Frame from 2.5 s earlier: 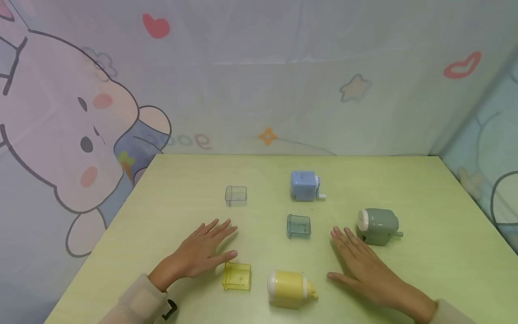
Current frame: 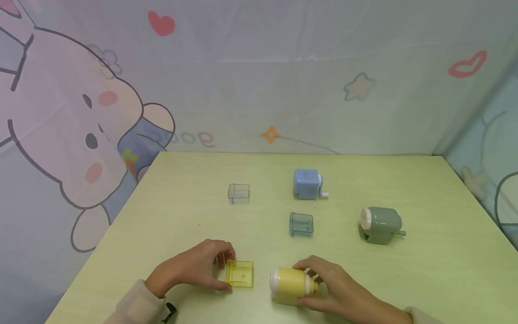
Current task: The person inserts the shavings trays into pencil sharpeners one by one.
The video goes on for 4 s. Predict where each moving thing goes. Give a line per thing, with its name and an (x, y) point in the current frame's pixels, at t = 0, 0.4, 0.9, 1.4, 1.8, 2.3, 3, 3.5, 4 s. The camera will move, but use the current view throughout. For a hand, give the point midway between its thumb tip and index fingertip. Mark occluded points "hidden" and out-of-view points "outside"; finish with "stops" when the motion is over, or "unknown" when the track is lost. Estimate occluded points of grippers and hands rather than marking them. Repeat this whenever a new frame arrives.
transparent yellow shavings tray: (240, 274) (243, 277) (248, 278) (255, 278) (259, 278) stops
left hand: (241, 267) (244, 270) (250, 270) (255, 270) (260, 271) (263, 271) stops

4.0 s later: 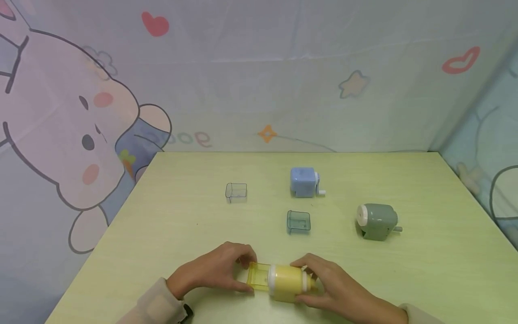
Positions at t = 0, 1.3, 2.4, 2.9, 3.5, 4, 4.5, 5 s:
left hand: (262, 270) (262, 273) (265, 276) (268, 276) (271, 276) (273, 276) stops

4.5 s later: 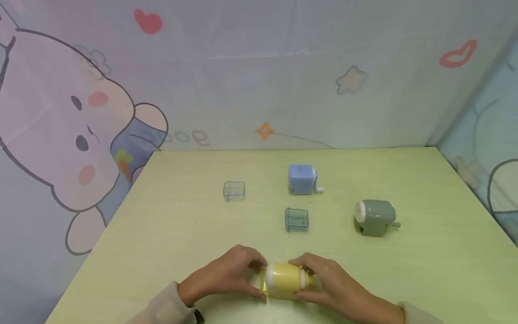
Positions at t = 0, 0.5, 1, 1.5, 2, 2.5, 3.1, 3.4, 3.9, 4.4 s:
left hand: (273, 275) (275, 277) (279, 277) (281, 277) (281, 276) (281, 277) (277, 274) (273, 270) (272, 261) (274, 254)
right hand: (295, 271) (294, 271) (294, 270) (295, 270) (295, 271) (295, 271) (305, 272) (311, 271) (322, 267) (338, 254)

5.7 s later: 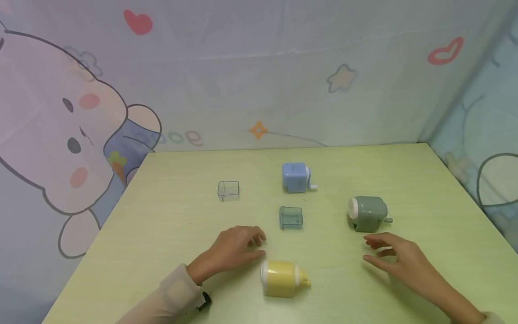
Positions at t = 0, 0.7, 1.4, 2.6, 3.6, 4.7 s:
left hand: (272, 240) (273, 233) (278, 224) (285, 219) (290, 213) (291, 214)
right hand: (362, 241) (375, 235) (385, 224) (379, 212) (374, 206) (374, 206)

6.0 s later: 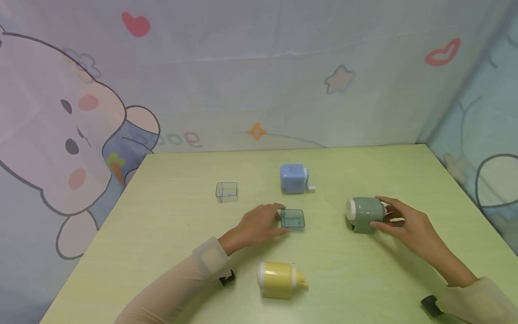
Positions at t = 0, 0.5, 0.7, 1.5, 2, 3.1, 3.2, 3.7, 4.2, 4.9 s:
transparent green shavings tray: (292, 220) (295, 219) (295, 219) (298, 219) (300, 219) (306, 219) (306, 219) (308, 219) (310, 219) (315, 219)
left hand: (292, 215) (293, 215) (294, 214) (297, 215) (299, 216) (304, 216) (305, 216) (306, 216) (307, 216) (311, 218)

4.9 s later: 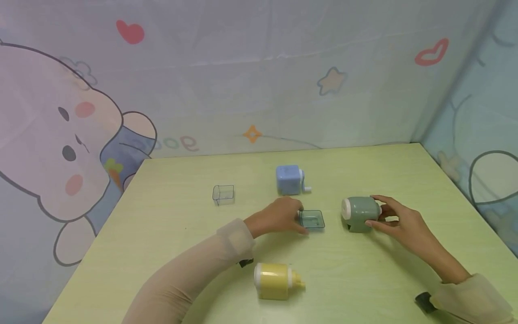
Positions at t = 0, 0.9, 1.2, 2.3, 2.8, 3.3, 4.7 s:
transparent green shavings tray: (312, 220) (315, 220) (317, 219) (320, 219) (321, 218) (327, 219) (335, 219)
left hand: (307, 219) (310, 219) (312, 218) (315, 218) (316, 219) (321, 218) (328, 220)

